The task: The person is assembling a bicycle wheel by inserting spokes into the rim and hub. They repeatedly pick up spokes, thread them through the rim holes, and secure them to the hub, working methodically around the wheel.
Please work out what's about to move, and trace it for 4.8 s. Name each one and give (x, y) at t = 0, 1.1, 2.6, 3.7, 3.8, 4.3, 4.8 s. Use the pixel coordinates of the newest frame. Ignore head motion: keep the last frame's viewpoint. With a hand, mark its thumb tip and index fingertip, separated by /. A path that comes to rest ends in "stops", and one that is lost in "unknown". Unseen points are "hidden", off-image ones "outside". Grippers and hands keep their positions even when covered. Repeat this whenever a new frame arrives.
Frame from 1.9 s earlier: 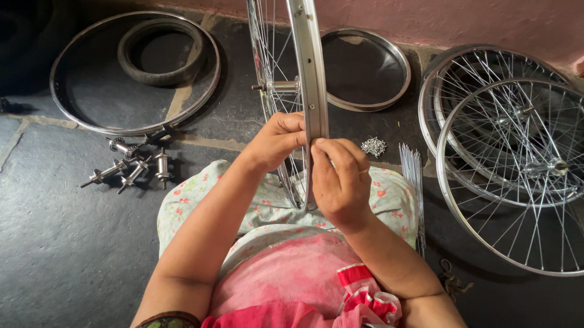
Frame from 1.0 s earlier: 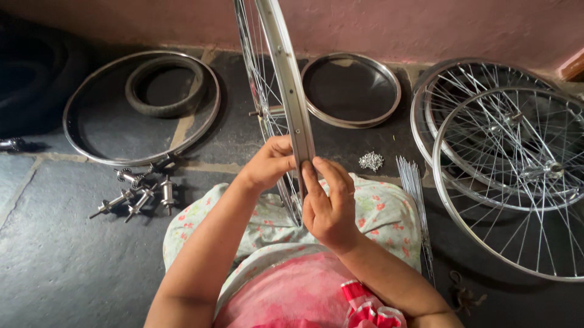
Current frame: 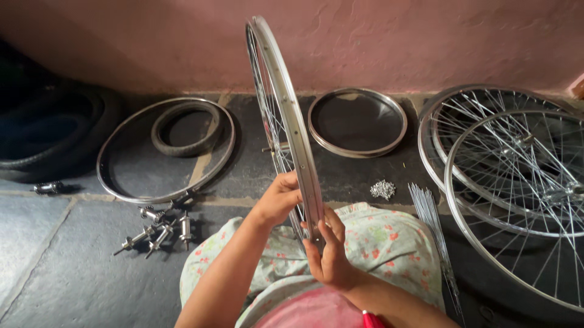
partly laced silver bicycle wheel: (285, 141) (293, 148) (252, 146) (257, 141) (261, 140) (259, 139) (266, 136)
left hand: (308, 193)/(314, 193) (303, 194)/(315, 210) (248, 235)/(231, 192) (262, 234)/(243, 199) (263, 235)/(246, 198) (261, 238)/(247, 202) (265, 240)/(251, 203)
right hand: (308, 240)/(322, 222) (302, 248)/(320, 226) (443, 249)/(445, 255) (450, 253)/(453, 258) (451, 249)/(454, 250) (454, 203)/(455, 204) (291, 186)/(273, 155)

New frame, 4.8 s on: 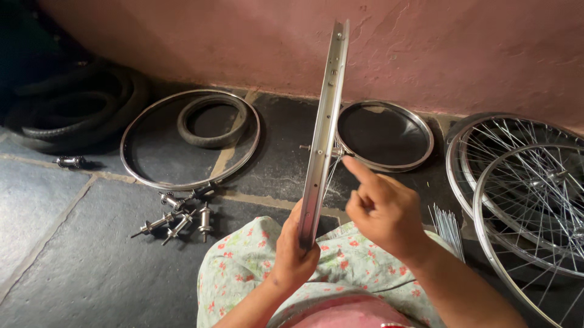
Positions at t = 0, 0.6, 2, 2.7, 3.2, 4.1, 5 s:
partly laced silver bicycle wheel: (326, 138) (316, 136) (313, 117) (327, 117) (323, 117) (312, 115) (316, 117)
thin steel spoke: hidden hidden (377, 146) (376, 150) (367, 146) (355, 140) (379, 142)
left hand: (309, 243)/(305, 204) (304, 241)/(299, 198) (274, 197)/(263, 154) (276, 185)/(272, 139) (273, 187)/(267, 141) (254, 170)/(249, 129) (262, 173)/(258, 129)
right hand: (358, 192)/(352, 159) (329, 178)/(313, 146) (441, 155)/(446, 155) (431, 158)/(434, 160) (401, 155)/(401, 154) (370, 173)/(376, 165) (420, 153)/(419, 155)

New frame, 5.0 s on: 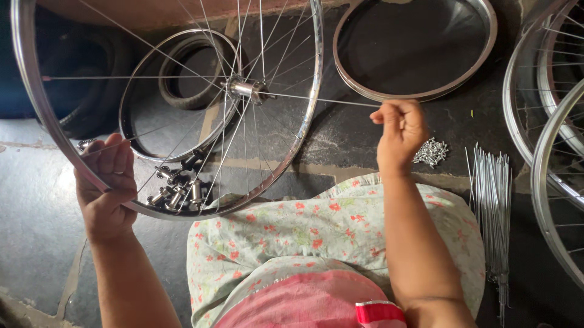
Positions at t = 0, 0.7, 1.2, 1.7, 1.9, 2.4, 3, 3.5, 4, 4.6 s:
partly laced silver bicycle wheel: (210, 87) (211, 88) (209, 87) (204, 86) (196, 87) (193, 104) (222, 96) (206, 96) (206, 96) (197, 98)
thin steel spoke: (319, 98) (326, 97) (325, 94) (295, 93) (255, 90) (237, 99) (143, 100) (121, 76) (98, 63) (102, 78)
left hand: (132, 194)/(99, 146) (134, 193)/(99, 148) (134, 196)/(101, 148) (134, 203)/(103, 150) (142, 209)/(111, 157) (65, 195)/(101, 145) (113, 70)/(125, 83) (76, 55)/(72, 51) (83, 31)/(57, 29) (70, 54)/(77, 45)
right hand: (386, 103)/(386, 106) (399, 99)/(397, 106) (400, 97)/(398, 101) (352, 91)/(349, 93) (299, 88)/(300, 87) (244, 106)/(263, 83) (234, 107)/(252, 93) (227, 106)/(241, 92) (228, 104)/(241, 91) (223, 109)/(235, 93)

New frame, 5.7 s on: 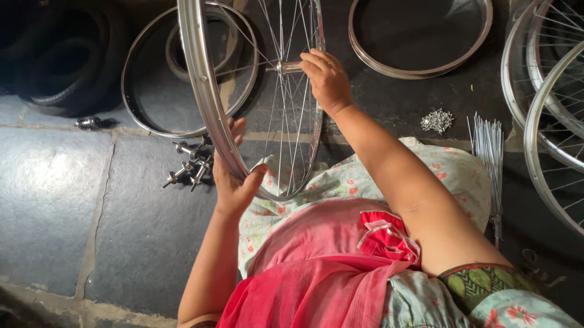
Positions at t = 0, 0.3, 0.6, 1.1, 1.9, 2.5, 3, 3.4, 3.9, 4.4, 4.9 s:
partly laced silver bicycle wheel: (265, 68) (263, 72) (269, 70) (274, 66) (288, 39) (287, 47) (322, 69) (348, 79) (337, 74) stops
small silver spoke nipple: hidden hidden hidden hidden hidden hidden hidden (358, 205) (360, 210) (385, 213) (410, 134)
left hand: (264, 167)/(229, 127) (271, 174)/(258, 151) (270, 172)/(265, 154) (266, 173)/(260, 154) (272, 132)/(263, 88) (306, 113)/(305, 93) (380, 124)/(373, 99) (380, 132)/(395, 119) (381, 131)/(381, 129) (374, 135)/(378, 134) (382, 131)/(386, 126)
right hand: (308, 68)/(302, 64) (307, 70)/(301, 65) (308, 71)/(303, 65) (360, 81)/(355, 62) (442, 123)/(442, 118) (382, 135)/(382, 134) (344, 195)/(344, 188) (369, 211)/(370, 203) (366, 214)/(364, 205) (396, 216)/(395, 208) (415, 133)/(422, 127)

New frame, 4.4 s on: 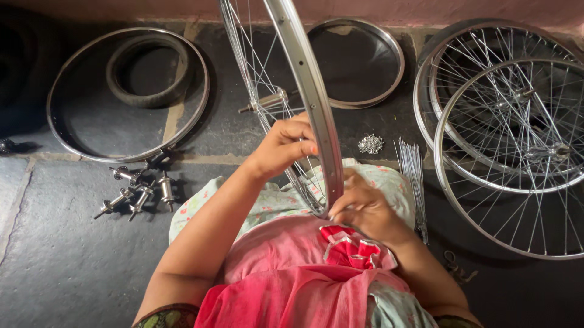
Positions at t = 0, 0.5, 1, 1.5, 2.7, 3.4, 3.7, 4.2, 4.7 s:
partly laced silver bicycle wheel: (287, 98) (286, 100) (283, 97) (280, 99) (280, 98) (280, 99) (279, 98) (275, 92) (256, 100)
small silver spoke nipple: (329, 219) (343, 147) (328, 139) (325, 143) hidden hidden hidden hidden hidden
left hand: (316, 150)/(320, 150) (323, 147)/(326, 143) (323, 142)/(325, 139) (319, 141)/(322, 140) (314, 143)/(323, 141) (319, 141)/(327, 150) (317, 140)/(324, 145) (311, 141)/(322, 127) (279, 148)/(226, 110)
right hand: (339, 220)/(337, 213) (347, 146)/(351, 140) (335, 144)/(331, 137) (331, 144)/(333, 138) (336, 180)/(351, 160) (322, 197)/(346, 170) (323, 198)/(345, 170) (319, 201)/(331, 159) (274, 227)/(267, 200)

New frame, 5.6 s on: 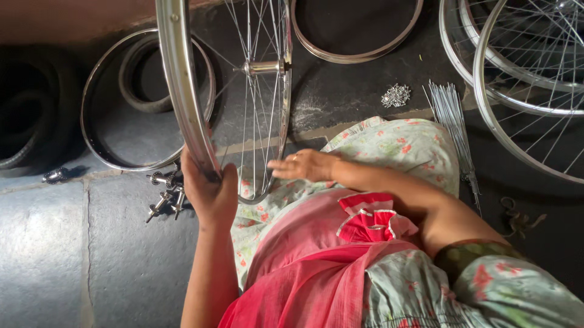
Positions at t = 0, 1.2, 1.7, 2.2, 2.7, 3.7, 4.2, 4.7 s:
partly laced silver bicycle wheel: (239, 69) (224, 63) (228, 62) (225, 64) (224, 65) (217, 64) (226, 64) (219, 62)
thin steel spoke: hidden hidden hidden (446, 80) (309, 62) (280, 38) (274, 44) (310, 71)
left hand: (228, 166)/(197, 133) (211, 175)/(191, 149) (209, 179)/(185, 152) (209, 177)/(181, 147) (210, 181)/(184, 151) (209, 180)/(182, 151) (218, 180)/(196, 152) (210, 177)/(184, 148)
right hand: (289, 175)/(271, 170) (469, 137)/(471, 140) (471, 135)/(472, 138) (467, 118)/(468, 111) (356, 78)/(349, 74) (322, 62)/(317, 56) (322, 67)/(317, 62) (358, 85)/(351, 81)

